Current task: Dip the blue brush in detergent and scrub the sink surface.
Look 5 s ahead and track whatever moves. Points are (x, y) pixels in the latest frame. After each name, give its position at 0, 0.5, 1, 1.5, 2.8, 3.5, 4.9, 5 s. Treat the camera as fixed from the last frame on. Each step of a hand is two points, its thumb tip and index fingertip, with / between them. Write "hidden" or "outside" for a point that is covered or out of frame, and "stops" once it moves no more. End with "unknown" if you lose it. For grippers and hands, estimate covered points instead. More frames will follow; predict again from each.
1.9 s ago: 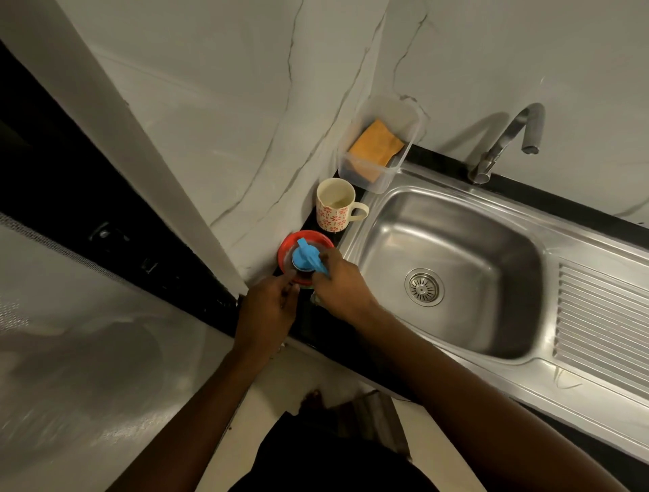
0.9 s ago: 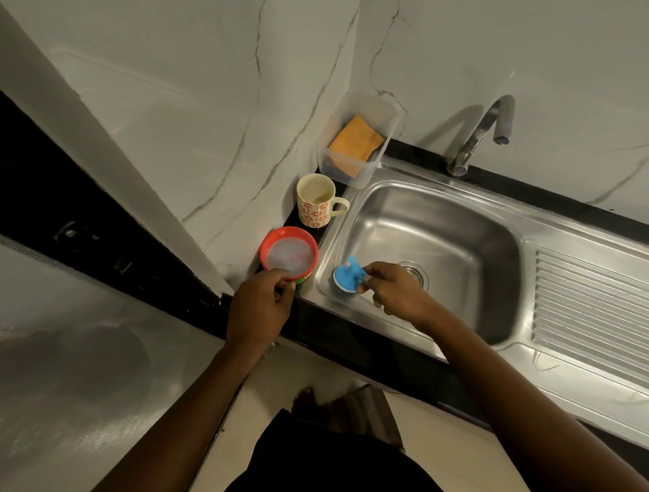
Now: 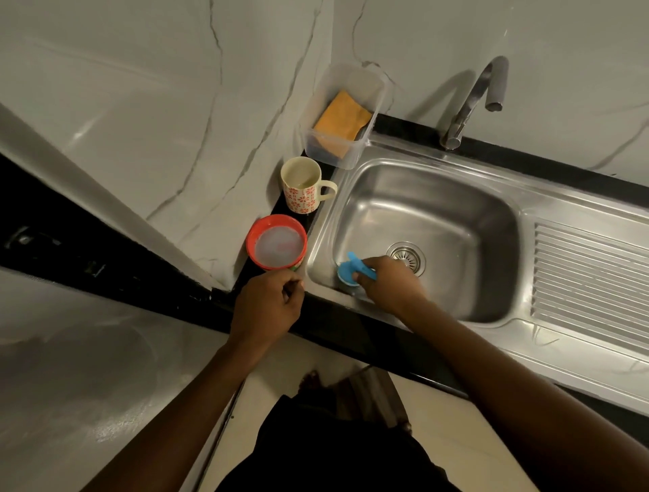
blue dish brush: (355, 270) (372, 280) (390, 290) (419, 304) (500, 341) (539, 336) (579, 348) (601, 345)
left hand: (303, 281)/(301, 285) (323, 282)/(323, 282) (346, 282)/(347, 287) (374, 287)/(375, 292) (427, 303)/(426, 307) (446, 316)/(443, 318) (477, 330)/(472, 334) (477, 332)/(472, 336)
right hand: (356, 272)/(361, 262) (370, 285)/(374, 274) (388, 298)/(392, 287) (417, 311)/(418, 297) (504, 351)/(509, 338) (546, 348)/(548, 331) (581, 362)/(585, 346) (609, 359)/(611, 349)

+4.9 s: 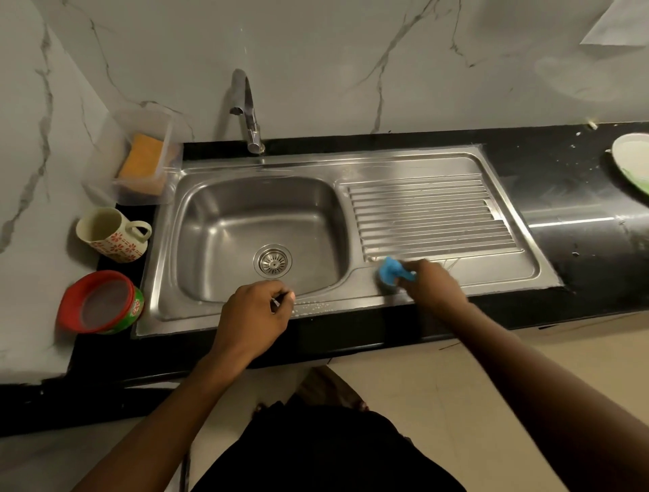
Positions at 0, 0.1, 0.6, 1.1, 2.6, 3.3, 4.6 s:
blue dish brush: (394, 270) (407, 260) (408, 286) (397, 287) (453, 257) (451, 257) (255, 253)
left hand: (292, 294)/(292, 299) (293, 296)/(292, 301) (300, 302)/(299, 307) (312, 298)/(313, 303) (330, 299)/(330, 301) (325, 298)/(326, 303) (235, 303)/(237, 304)
right hand: (397, 280)/(400, 267) (413, 268)/(416, 260) (410, 295)/(416, 283) (402, 297)/(405, 290) (455, 266)/(455, 263) (456, 266)/(456, 264) (256, 249)/(255, 260)

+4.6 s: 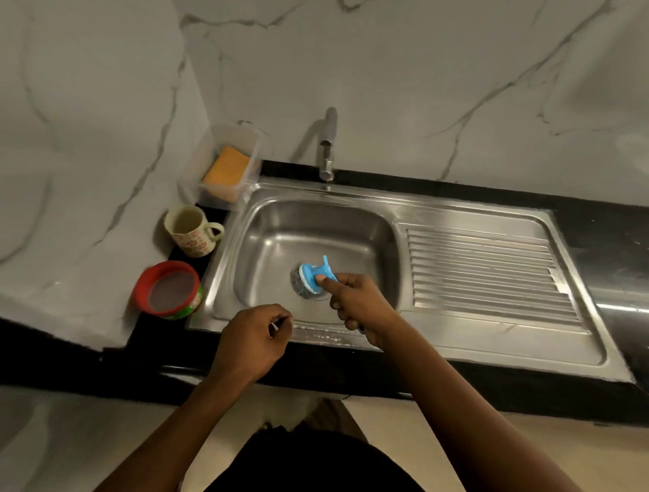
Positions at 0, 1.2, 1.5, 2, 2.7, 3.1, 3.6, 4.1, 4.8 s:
blue dish brush: (319, 276) (160, 280) (166, 290) (290, 272) (542, 317) (467, 317) (489, 320) (540, 338) (546, 347)
left hand: (291, 320)/(293, 321) (185, 324)/(186, 334) (184, 324)/(184, 334) (269, 309)/(272, 312) (446, 316)/(445, 322) (448, 313)/(445, 318) (459, 320)/(457, 325) (477, 324)/(474, 328) (491, 326)/(490, 331)
right hand: (322, 273)/(317, 283) (156, 277)/(170, 272) (161, 287)/(169, 277) (299, 261)/(295, 273) (546, 318)/(544, 315) (473, 322)/(475, 308) (494, 327)/(495, 316) (545, 347)/(546, 336) (552, 354)/(553, 343)

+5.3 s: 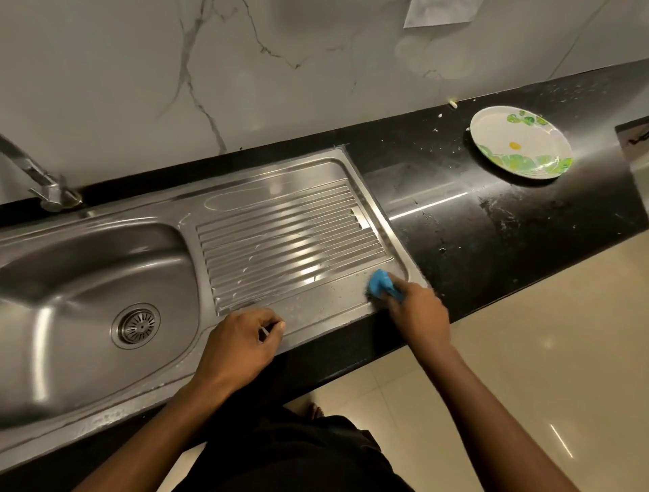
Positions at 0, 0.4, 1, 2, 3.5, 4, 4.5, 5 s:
blue dish brush: (382, 284) (379, 234) (371, 212) (283, 271) (320, 269) (268, 290) (321, 253) (356, 240)
left hand: (284, 323)/(285, 327) (274, 328)/(275, 332) (281, 321)/(283, 327) (262, 324)/(262, 329) (233, 320)/(235, 326) (234, 323)/(234, 329) (228, 326)/(228, 332) (214, 324)/(217, 328)
right hand: (389, 293)/(394, 273) (387, 239)/(388, 226) (379, 219)/(379, 205) (284, 279)/(286, 263) (322, 280)/(326, 268) (271, 297)/(277, 276) (328, 262)/(324, 257) (357, 250)/(360, 243)

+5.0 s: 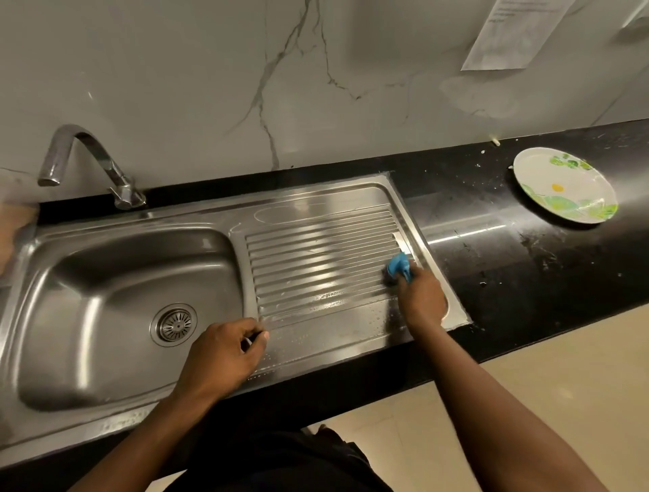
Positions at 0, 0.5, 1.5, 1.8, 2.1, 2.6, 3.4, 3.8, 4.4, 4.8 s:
blue dish brush: (400, 266) (260, 304) (268, 287) (269, 310) (278, 297) (325, 293) (345, 261) (271, 279) (264, 285) (400, 253)
left hand: (267, 333)/(268, 338) (249, 339)/(249, 347) (231, 340)/(230, 348) (236, 334)/(236, 340) (237, 338)/(237, 344) (243, 336)/(244, 342) (239, 337)/(240, 345) (237, 329)/(236, 339) (250, 332)/(249, 340) (264, 327)/(263, 333)
right hand: (401, 275)/(403, 270) (268, 309)/(267, 286) (280, 299)/(274, 281) (274, 317)/(274, 293) (286, 307)/(286, 285) (329, 302)/(334, 282) (347, 271)/(347, 266) (284, 289)/(278, 265) (272, 296)/(273, 272) (407, 262)/(407, 258)

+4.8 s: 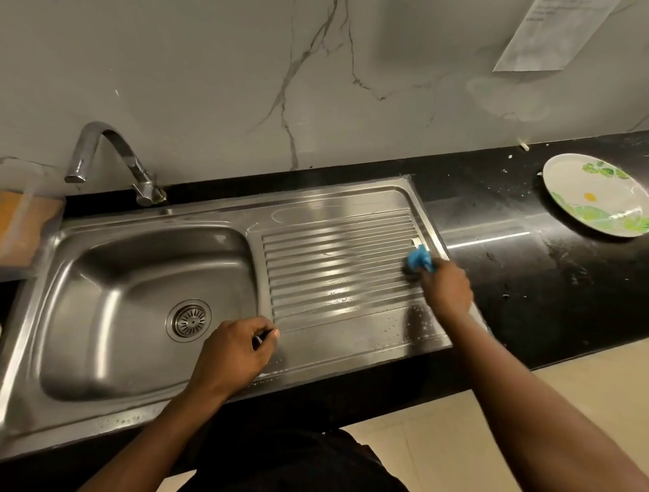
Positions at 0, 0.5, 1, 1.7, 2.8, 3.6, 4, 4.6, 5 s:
blue dish brush: (420, 261) (316, 282) (411, 267) (201, 278) outside (171, 286) (329, 246) (375, 244) (276, 264)
left hand: (278, 332)/(278, 338) (311, 329)/(309, 335) (295, 340)/(295, 345) (142, 370)/(141, 377) outside (60, 399)/(67, 402) (193, 342)/(191, 347) (242, 332)/(239, 341) (262, 327)/(260, 335)
right hand: (426, 270)/(427, 266) (323, 292)/(324, 270) (414, 277)/(417, 265) (198, 285)/(202, 287) outside (171, 298)/(178, 302) (324, 253)/(331, 248) (377, 253)/(381, 246) (288, 274)/(284, 258)

